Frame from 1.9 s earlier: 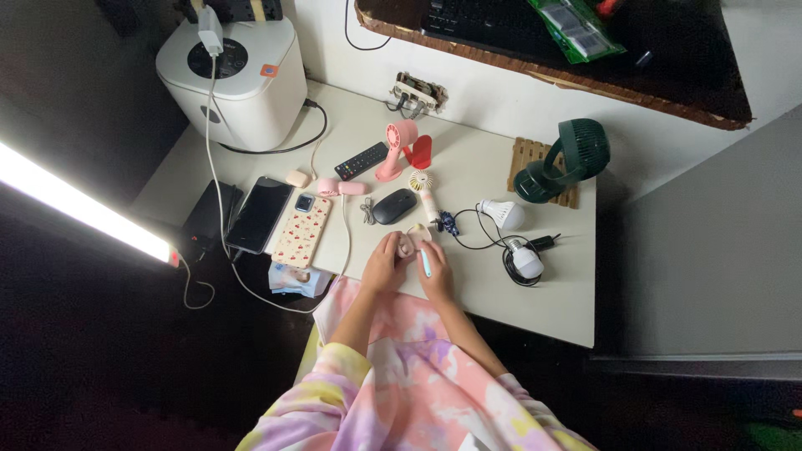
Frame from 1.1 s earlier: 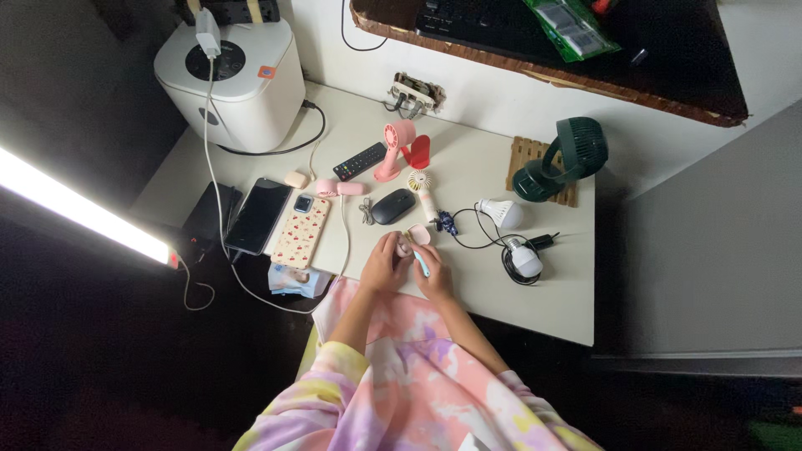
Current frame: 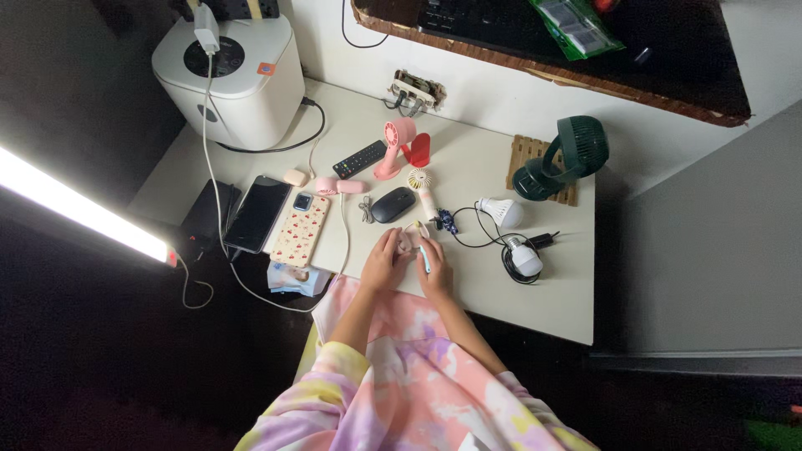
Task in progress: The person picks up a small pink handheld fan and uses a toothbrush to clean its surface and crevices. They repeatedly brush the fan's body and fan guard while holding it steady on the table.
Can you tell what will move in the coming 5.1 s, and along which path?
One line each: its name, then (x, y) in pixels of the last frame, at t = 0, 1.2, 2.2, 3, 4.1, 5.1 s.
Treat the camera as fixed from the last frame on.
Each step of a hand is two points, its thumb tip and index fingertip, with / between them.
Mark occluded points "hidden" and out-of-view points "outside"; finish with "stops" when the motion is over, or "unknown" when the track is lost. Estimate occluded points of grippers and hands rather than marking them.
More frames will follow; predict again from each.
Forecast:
toothbrush with light blue handle: (424, 251) (429, 251) (434, 259) (432, 264) (442, 265) (426, 254)
left hand: (408, 254)/(399, 227) (408, 254)/(401, 227) (408, 254)/(401, 228) (406, 254)/(397, 227) (400, 245)/(383, 225) (404, 251)/(388, 224)
right hand: (419, 254)/(422, 238) (425, 255)/(427, 239) (433, 261)/(432, 251) (430, 266)/(428, 255) (447, 261)/(435, 262) (425, 259)/(421, 247)

